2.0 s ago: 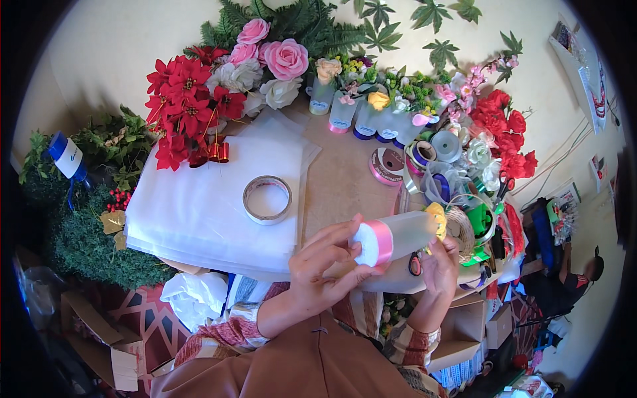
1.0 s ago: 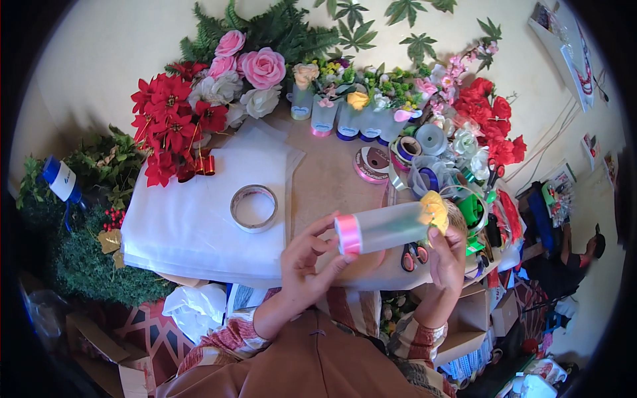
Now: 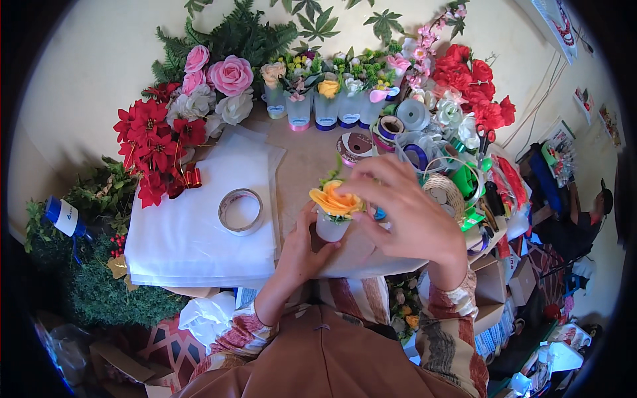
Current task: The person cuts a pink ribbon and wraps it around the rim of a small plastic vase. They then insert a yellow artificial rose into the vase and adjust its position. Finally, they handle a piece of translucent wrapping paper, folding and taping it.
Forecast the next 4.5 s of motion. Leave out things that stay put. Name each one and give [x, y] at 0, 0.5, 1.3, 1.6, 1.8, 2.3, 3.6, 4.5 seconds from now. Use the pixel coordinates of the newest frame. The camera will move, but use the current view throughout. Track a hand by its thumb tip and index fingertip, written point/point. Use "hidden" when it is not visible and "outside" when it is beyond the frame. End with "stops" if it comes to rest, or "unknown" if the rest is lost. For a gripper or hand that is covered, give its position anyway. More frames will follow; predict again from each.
left hand: [337, 244]/[312, 200] [337, 245]/[316, 206] [341, 245]/[317, 206] [339, 246]/[316, 208] [335, 246]/[311, 211] [335, 247]/[314, 214] [337, 246]/[317, 206] [335, 244]/[321, 218]
right hand: [369, 208]/[353, 192] [349, 215]/[341, 195] [387, 183]/[384, 160] [447, 209]/[449, 193] [467, 208]/[467, 192] [438, 204]/[434, 190] [354, 246]/[348, 235] [348, 248]/[345, 239]

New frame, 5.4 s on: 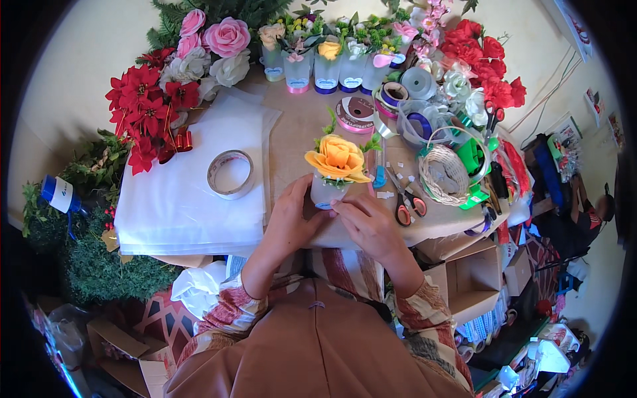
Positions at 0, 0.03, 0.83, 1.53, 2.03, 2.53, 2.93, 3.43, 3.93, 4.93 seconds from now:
frosted vase with yellow rose and pink ribbon: [331, 177] [331, 177] [332, 176] [325, 173] [328, 172] [257, 70] [254, 68] [265, 73] [268, 71] [264, 65]
small blue and white label sticker: [324, 205] [324, 205] [325, 204] [324, 203] [325, 203] [269, 103] [258, 89] [266, 93] [269, 91] [266, 87]
left hand: [331, 214]/[316, 180] [330, 215]/[317, 179] [331, 215]/[315, 178] [331, 214]/[310, 173] [326, 212]/[312, 184] [278, 115]/[259, 79] [262, 96]/[250, 66] [271, 101]/[256, 75] [274, 100]/[259, 72] [229, 110]/[221, 89]
right hand: [343, 214]/[336, 205] [343, 213]/[336, 205] [344, 214]/[337, 203] [363, 215]/[360, 198] [335, 228]/[349, 187] [358, 211]/[372, 179] [354, 213]/[368, 182] [353, 214]/[368, 186] [353, 213]/[367, 186] [365, 209]/[371, 182]

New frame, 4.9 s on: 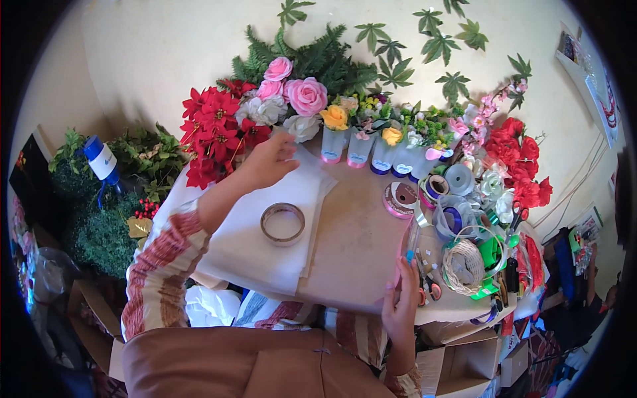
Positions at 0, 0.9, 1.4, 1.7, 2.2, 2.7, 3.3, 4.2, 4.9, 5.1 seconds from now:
small translucent wrapping sheet: hidden [254, 202] [223, 194] [219, 257] [292, 309] [325, 303] [328, 301] [328, 308] [323, 313] [319, 314]
left hand: [294, 165]/[290, 143] [248, 215]/[237, 200] [188, 188]/[189, 183] [214, 228]/[222, 217] [303, 281]/[312, 269] [311, 292]/[317, 279] [314, 281]/[315, 264] [333, 281]/[337, 272] [326, 282]/[333, 274] [325, 280]/[332, 274]
right hand: [389, 284]/[400, 262] [288, 244]/[292, 236] [287, 243]/[288, 232] [306, 228]/[307, 214] [324, 277]/[325, 267] [356, 268]/[358, 271] [357, 267]/[360, 272] [346, 277]/[344, 279] stops

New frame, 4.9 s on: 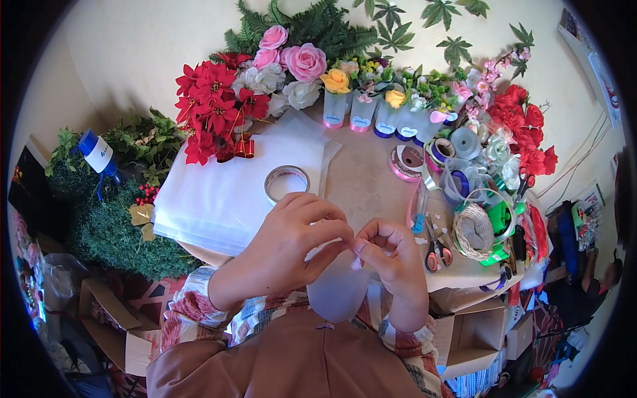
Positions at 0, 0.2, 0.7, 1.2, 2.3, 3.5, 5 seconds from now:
small translucent wrapping sheet: [337, 282] [333, 282] [338, 285] [340, 282] [356, 281] [357, 284] [366, 284]
left hand: [340, 247]/[346, 238] [338, 246]/[345, 238] [335, 243]/[350, 237] [343, 246]/[353, 234] [329, 244]/[363, 239] [336, 245]/[357, 239] [347, 251]/[340, 243]
right hand: [357, 244]/[356, 247] [355, 243]/[354, 246] [358, 242]/[359, 245] [366, 239]/[367, 243] [360, 238]/[365, 240] [364, 243]/[366, 245] [365, 257]/[361, 253]

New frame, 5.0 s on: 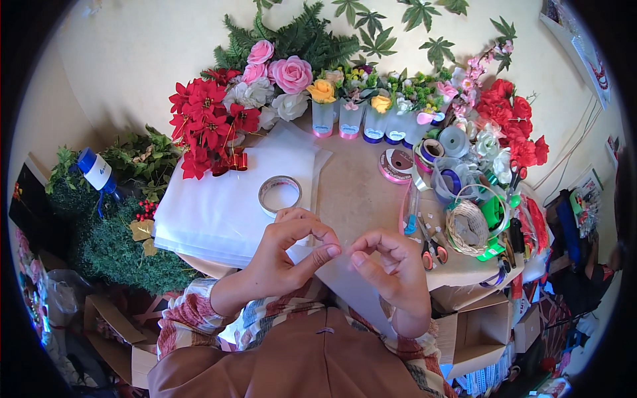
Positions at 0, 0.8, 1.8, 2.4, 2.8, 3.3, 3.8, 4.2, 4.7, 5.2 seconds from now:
small translucent wrapping sheet: [358, 284] [349, 258] [347, 238] [351, 285] [353, 279] [342, 236] [335, 250] [330, 259] [335, 285] [327, 280]
left hand: [338, 253]/[331, 246] [330, 249]/[327, 239] [320, 243]/[315, 239] [326, 245]/[325, 247] [327, 250]/[326, 238] [317, 245]/[317, 240] [301, 246]/[298, 242] [302, 250]/[300, 248] [307, 251]/[307, 243] [301, 250]/[300, 249]
right hand: [355, 258]/[351, 254] [347, 253]/[346, 239] [333, 256]/[332, 241] [340, 248]/[338, 243] [339, 251]/[341, 239] [332, 254]/[331, 239] [312, 258]/[309, 245] [312, 253]/[313, 243] [320, 250]/[318, 241] [315, 257]/[311, 247]

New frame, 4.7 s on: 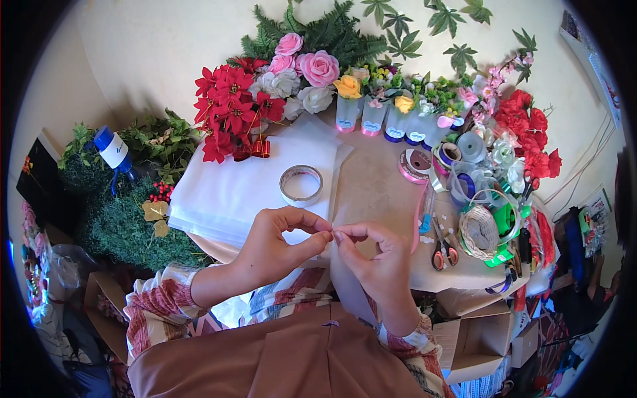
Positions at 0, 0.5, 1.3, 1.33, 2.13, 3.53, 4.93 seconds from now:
small translucent wrapping sheet: [351, 274] [344, 268] [347, 277] [347, 277] [339, 270] [374, 204] [371, 205]
left hand: [327, 238]/[327, 231] [321, 237]/[320, 237] [319, 242]/[315, 239] [319, 243]/[315, 239] [332, 245]/[328, 240] [327, 233]/[349, 215] [340, 235]/[353, 221]
right hand: [340, 239]/[339, 230] [334, 244]/[332, 234] [330, 244]/[328, 236] [330, 243]/[328, 236] [353, 236]/[345, 230] [363, 234]/[361, 223] [355, 245]/[352, 236]

